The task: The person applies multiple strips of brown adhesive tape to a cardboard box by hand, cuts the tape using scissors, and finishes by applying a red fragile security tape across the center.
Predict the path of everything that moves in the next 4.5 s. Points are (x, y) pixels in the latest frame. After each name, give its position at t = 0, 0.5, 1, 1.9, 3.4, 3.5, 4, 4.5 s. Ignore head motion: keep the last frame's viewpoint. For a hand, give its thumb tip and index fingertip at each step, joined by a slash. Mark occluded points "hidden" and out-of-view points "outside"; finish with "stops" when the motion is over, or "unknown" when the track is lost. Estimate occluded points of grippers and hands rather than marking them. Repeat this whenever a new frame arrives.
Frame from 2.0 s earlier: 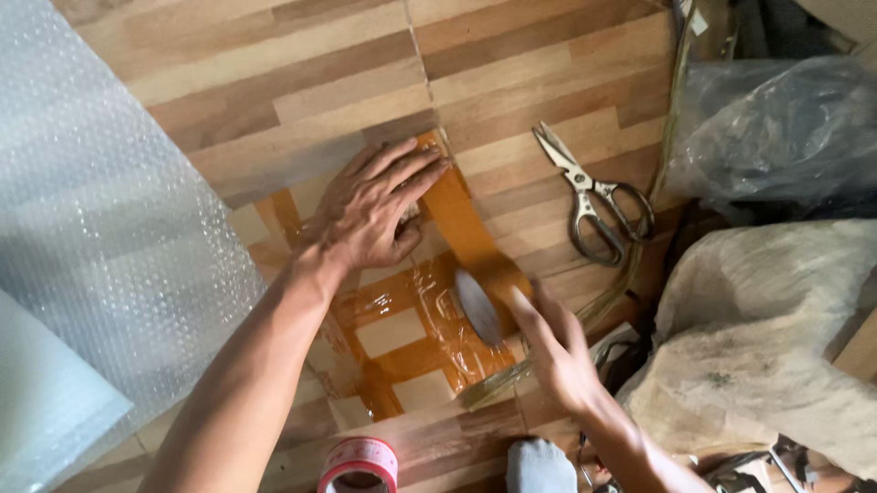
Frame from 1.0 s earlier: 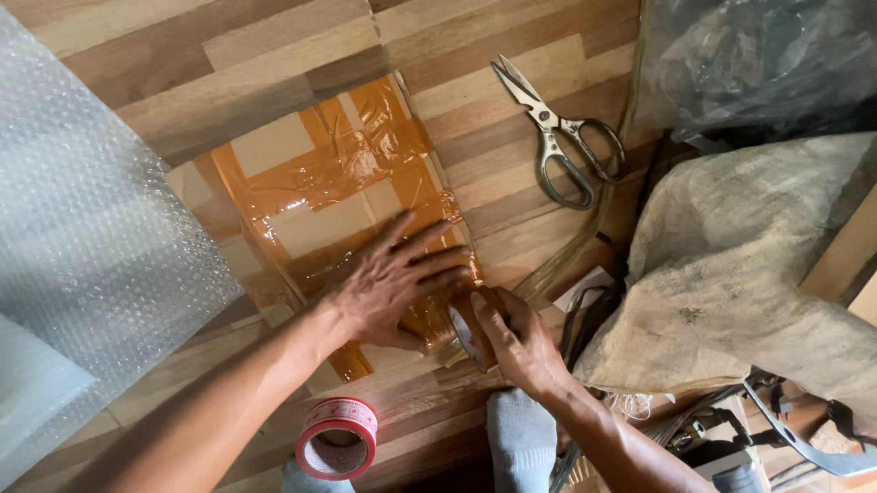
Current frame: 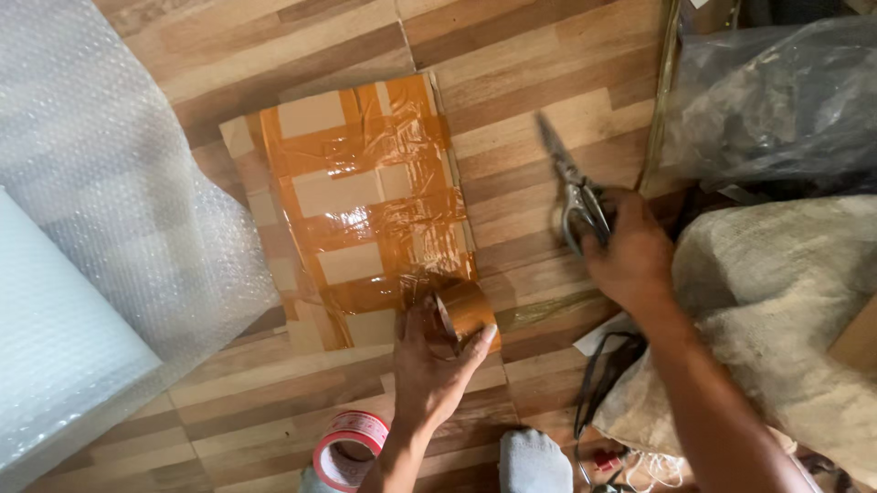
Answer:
flat taped cardboard box: (354, 212) (354, 212) (354, 212) (354, 212) (354, 212) (354, 212) (386, 227) (340, 200)
brown tape roll: (463, 315) (464, 318) (462, 336) (461, 349) outside outside outside outside
metal scissors: (575, 189) (573, 281) (570, 286) (546, 298) (546, 360) (558, 310) (552, 245) (552, 245)
left hand: (490, 330)/(445, 294) (485, 345)/(443, 290) (468, 354)/(431, 316) (463, 370)/(440, 322) (274, 481)/(207, 457) (264, 486)/(193, 468) outside (337, 456)/(299, 431)
right hand: (588, 235)/(612, 199) (579, 304)/(581, 304) (580, 322)/(582, 309) (554, 324)/(571, 329) (572, 373)/(575, 335) (580, 333)/(598, 290) (444, 346)/(452, 295) (418, 365)/(405, 352)

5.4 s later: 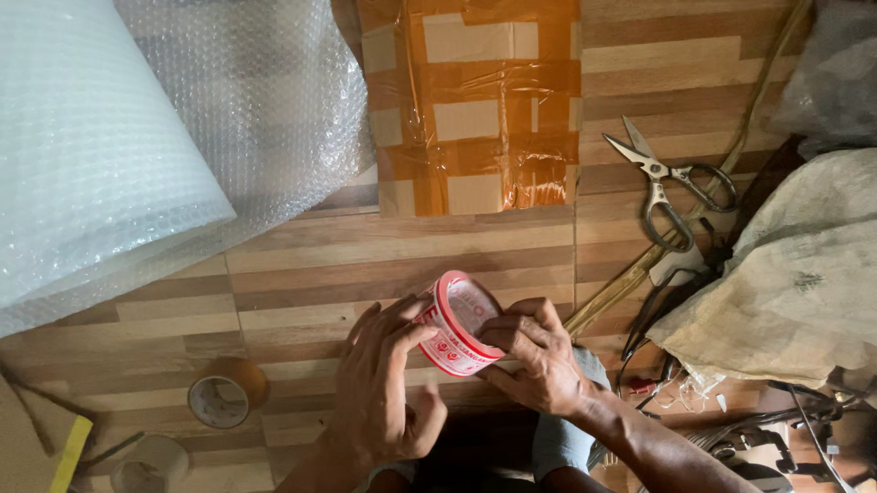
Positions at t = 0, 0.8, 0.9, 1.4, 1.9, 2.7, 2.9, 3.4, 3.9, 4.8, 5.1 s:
flat taped cardboard box: (473, 96) (473, 96) (473, 96) (473, 96) (473, 96) (473, 96) (473, 96) (473, 96) (481, 90) (597, 128) (626, 130)
red fragile tape roll: (460, 323) (467, 302) (468, 301) (477, 321) (528, 341) (497, 290) (489, 277) (488, 274) (488, 275) (611, 334) (578, 339)
left hand: (435, 373)/(427, 324) (465, 342)/(436, 322) (460, 337)/(437, 320) (455, 309)/(445, 310) (495, 328)/(477, 295) (482, 152)/(494, 131) (480, 131)/(512, 111) (511, 134)/(521, 128) (470, 246)/(516, 181) (551, 171)/(594, 141) (520, 193)/(604, 151)
right hand: (484, 372)/(483, 337) (485, 343)/(482, 321) (489, 346)/(485, 324) (489, 380)/(499, 333) (549, 416)/(572, 348) (492, 300)/(504, 301) (483, 282)/(489, 289) (481, 267)/(487, 277) (484, 262)/(484, 276) (653, 365)/(625, 325) (603, 354)/(598, 313)

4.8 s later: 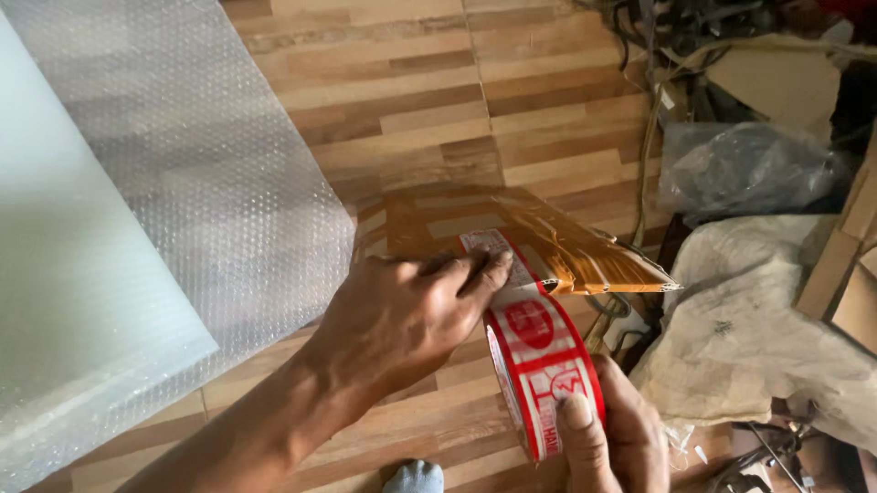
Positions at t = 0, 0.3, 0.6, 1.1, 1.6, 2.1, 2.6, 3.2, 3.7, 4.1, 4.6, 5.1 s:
flat taped cardboard box: (500, 244) (518, 244) (552, 267) (565, 207) (439, 169) (430, 230) (439, 236) (440, 214) (440, 214) (494, 232) (548, 268) (473, 223)
red fragile tape roll: (551, 390) (530, 402) (531, 407) (515, 290) (470, 310) (473, 336) (497, 389) (491, 357) (490, 356) (534, 409) (546, 358) (498, 280)
left hand: (476, 276)/(500, 252) (458, 293)/(507, 258) (462, 284)/(526, 254) (424, 195)/(552, 166) (377, 115)/(410, 106) (373, 168)/(401, 146) (382, 174)/(398, 158) (452, 248)/(455, 181) (468, 346)/(477, 279) (472, 353)/(496, 282) (441, 290)/(480, 239) (410, 167)/(445, 129)
right hand: (578, 405)/(557, 379) (546, 407)/(537, 375) (544, 390)/(541, 367) (541, 289)/(518, 282) (488, 309)/(476, 313) (493, 353)/(483, 339) (508, 385)/(506, 389) (488, 314)/(495, 345) (502, 348)/(495, 352) (539, 403)/(540, 401) (582, 359)/(551, 344) (515, 268)/(504, 280)

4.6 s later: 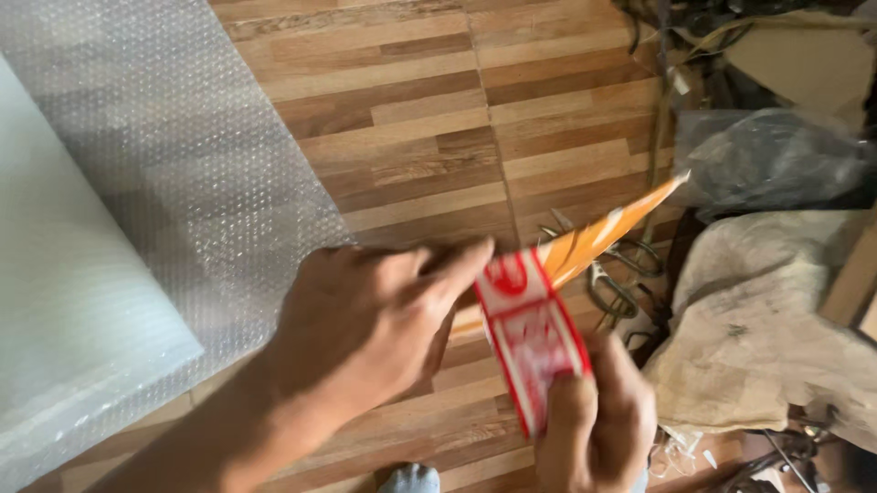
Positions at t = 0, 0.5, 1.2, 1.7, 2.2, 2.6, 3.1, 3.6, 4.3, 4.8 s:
flat taped cardboard box: (548, 267) (472, 216) (462, 255) (454, 243) stops
metal scissors: (596, 260) (596, 260) (596, 260) (596, 260) (596, 260) (600, 248) (619, 270) (555, 295) (560, 294) (604, 212)
red fragile tape roll: (544, 363) (493, 274) (506, 367) (502, 355) (510, 364) (505, 359) (503, 345) (504, 359) (491, 371) (319, 370)
left hand: (435, 291)/(477, 237) (407, 158)/(443, 118) (387, 182)/(423, 161) (452, 253)/(467, 207) (506, 346)/(481, 320) (506, 346)/(482, 323) (504, 337)/(493, 323) (508, 352)/(496, 331) (486, 395)/(492, 371) (359, 386)/(340, 332)
right hand: (581, 366)/(550, 347) (514, 266)/(503, 277) (512, 355)/(514, 365) (502, 334)/(502, 344) (530, 350)/(521, 347) (628, 276)/(636, 241) (648, 282)/(616, 286) (576, 321)/(548, 306) (584, 316)/(574, 296) (611, 245)/(630, 212)

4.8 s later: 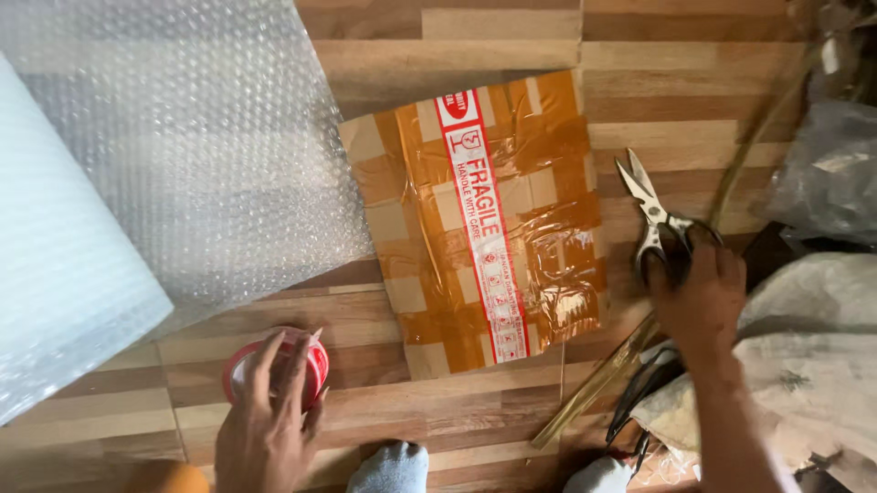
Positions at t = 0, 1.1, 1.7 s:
flat taped cardboard box: (477, 226) (468, 233) (479, 439)
metal scissors: (658, 218) (682, 300) (682, 300)
red fragile tape roll: (275, 373) (257, 394) (257, 394)
left hand: (326, 392)/(308, 330) (388, 326)/(373, 298) (394, 344)/(424, 264)
right hand: (654, 261)/(694, 230) (576, 328)/(573, 340) outside

